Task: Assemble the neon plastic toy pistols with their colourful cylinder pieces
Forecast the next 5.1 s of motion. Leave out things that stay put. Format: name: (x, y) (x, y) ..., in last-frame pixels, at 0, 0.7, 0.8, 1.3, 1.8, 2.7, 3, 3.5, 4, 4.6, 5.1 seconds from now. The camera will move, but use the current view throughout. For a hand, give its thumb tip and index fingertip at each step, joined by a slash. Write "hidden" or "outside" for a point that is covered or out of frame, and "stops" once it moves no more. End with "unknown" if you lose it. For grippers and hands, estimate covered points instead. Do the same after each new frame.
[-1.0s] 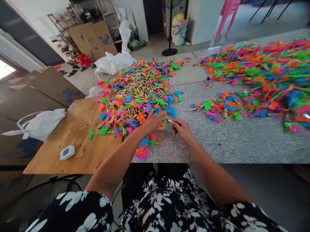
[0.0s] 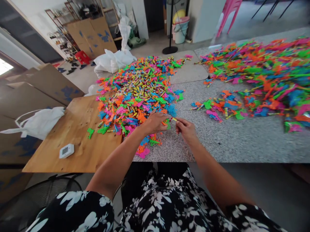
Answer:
green and orange toy pistol: (168, 121) (178, 113) (200, 100) (208, 103) (208, 103) (208, 103) hidden hidden hidden hidden hidden
yellow cylinder piece: (175, 120) (186, 116) (197, 108) hidden hidden hidden hidden hidden hidden hidden hidden
orange and blue toy pistol: hidden (169, 131) (169, 131) (174, 130) (167, 119) (167, 122) hidden hidden hidden hidden hidden
pink patterned cylinder piece: hidden (167, 118) (167, 118) (170, 117) (181, 123) (175, 125) hidden hidden hidden hidden hidden
green and orange toy pistol: hidden hidden hidden hidden hidden hidden (154, 139) (154, 138) (152, 113) (158, 116) (158, 115)
colourful cylinder piece: hidden hidden hidden hidden hidden hidden hidden (159, 121) (166, 117) stops
left hand: (166, 126)/(172, 119) (164, 125)/(165, 113) (158, 123)/(158, 116) (177, 133)/(173, 129) (172, 122)/(169, 122) (168, 121)/(168, 122) (154, 128)/(151, 124) (154, 138)/(154, 133) (151, 116)/(148, 113) (160, 119)/(158, 121) (162, 118)/(161, 121)
right hand: (175, 122)/(173, 119) (187, 116)/(186, 115) (197, 110)/(195, 110) (169, 117)/(170, 119) (181, 121)/(182, 124) (177, 125)/(177, 125) (185, 114)/(184, 114) (157, 122)/(158, 122) (162, 119)/(165, 120) (165, 120)/(166, 120) (166, 120)/(166, 118)

